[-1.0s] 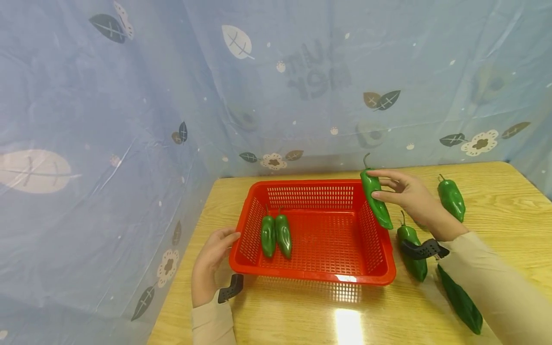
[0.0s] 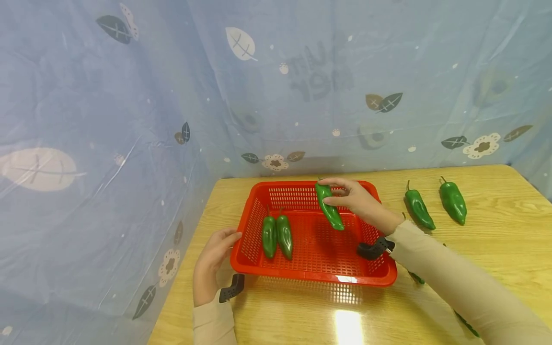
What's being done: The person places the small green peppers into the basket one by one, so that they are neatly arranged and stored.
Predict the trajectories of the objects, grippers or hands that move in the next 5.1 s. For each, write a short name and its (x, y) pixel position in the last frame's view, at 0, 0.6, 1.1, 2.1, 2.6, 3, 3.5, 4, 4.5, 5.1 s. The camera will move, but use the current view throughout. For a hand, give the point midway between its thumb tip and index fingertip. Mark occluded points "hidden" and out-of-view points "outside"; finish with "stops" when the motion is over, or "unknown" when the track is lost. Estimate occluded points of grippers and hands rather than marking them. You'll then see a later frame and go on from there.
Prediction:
green pepper: (329, 206) (304, 217) (301, 224) (299, 237) stops
right hand: (322, 192) (297, 205) (293, 214) (293, 226) (292, 226) (292, 226) (293, 219) (301, 197) (330, 177) (395, 171)

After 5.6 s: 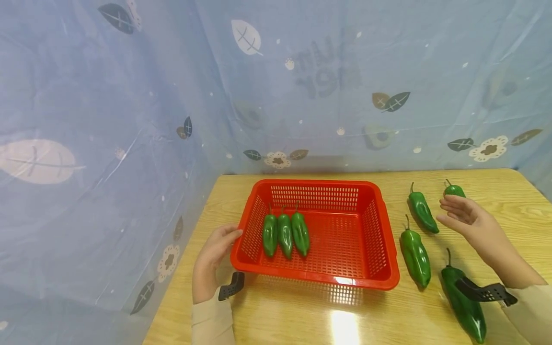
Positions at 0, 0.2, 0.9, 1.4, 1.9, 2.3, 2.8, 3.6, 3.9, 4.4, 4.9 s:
dark green pepper: (464, 304) (464, 304) (464, 304) (464, 302) (464, 303) (463, 302) (462, 289) (445, 250) (432, 239) (411, 224) (384, 213)
right hand: (445, 206) (454, 219) (465, 268) (462, 277) (456, 283) (454, 284) (458, 271) (446, 233) (434, 224) (412, 211) (381, 198)

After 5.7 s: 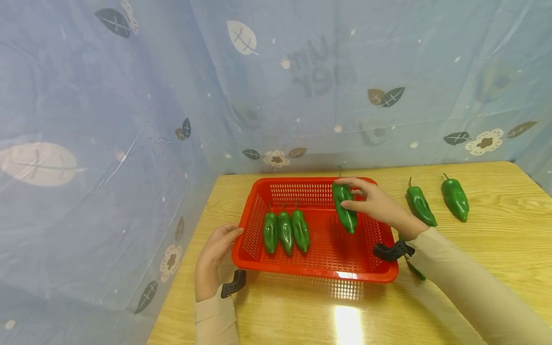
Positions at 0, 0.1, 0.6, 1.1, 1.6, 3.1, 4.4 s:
dark green pepper: (345, 206) (341, 208) (323, 212) (317, 221) (315, 228) stops
right hand: (339, 193) (335, 195) (317, 202) (309, 212) (308, 219) (307, 220) (347, 178)

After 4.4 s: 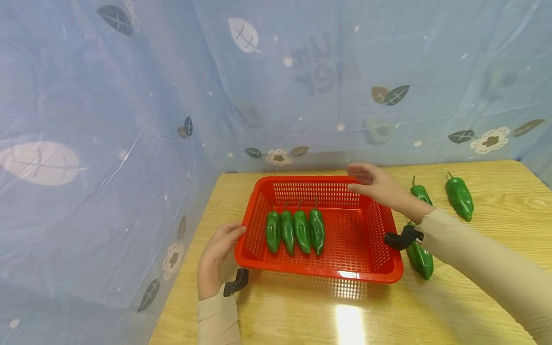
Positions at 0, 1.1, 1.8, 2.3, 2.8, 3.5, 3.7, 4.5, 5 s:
green pepper: (419, 254) (419, 254) (426, 250) (426, 250) (430, 248) (434, 235) (434, 233) (436, 227) (433, 218)
right hand: (351, 178) (424, 233) (413, 238) (411, 238) (416, 234) (423, 221) (422, 219) (422, 204) (415, 193)

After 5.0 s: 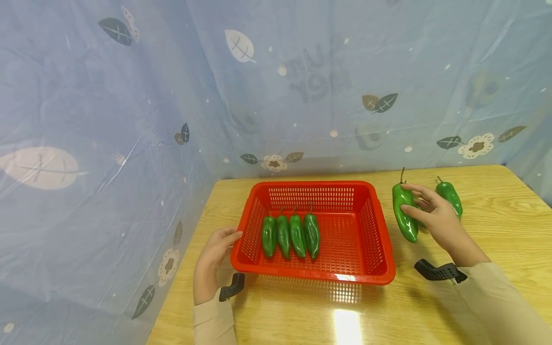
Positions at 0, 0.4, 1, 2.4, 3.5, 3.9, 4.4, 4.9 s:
green pepper: (405, 213) (394, 207) (374, 202) (337, 210) (327, 226) (328, 231) (328, 237) (328, 238)
right hand: (405, 196) (393, 192) (371, 187) (331, 199) (320, 216) (321, 221) (322, 226) (321, 227)

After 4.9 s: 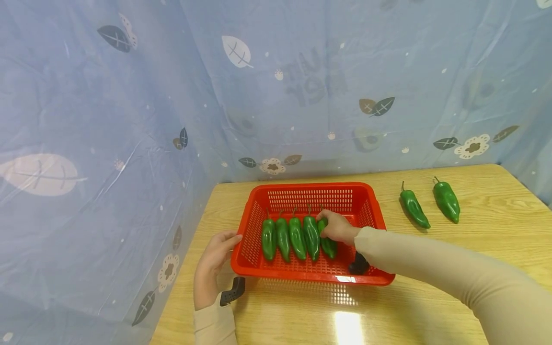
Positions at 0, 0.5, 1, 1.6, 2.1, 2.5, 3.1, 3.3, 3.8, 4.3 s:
right hand: (320, 229) (320, 229) (319, 226) (323, 205) (362, 165) (410, 160) (446, 177) (447, 181) (440, 188) (440, 190)

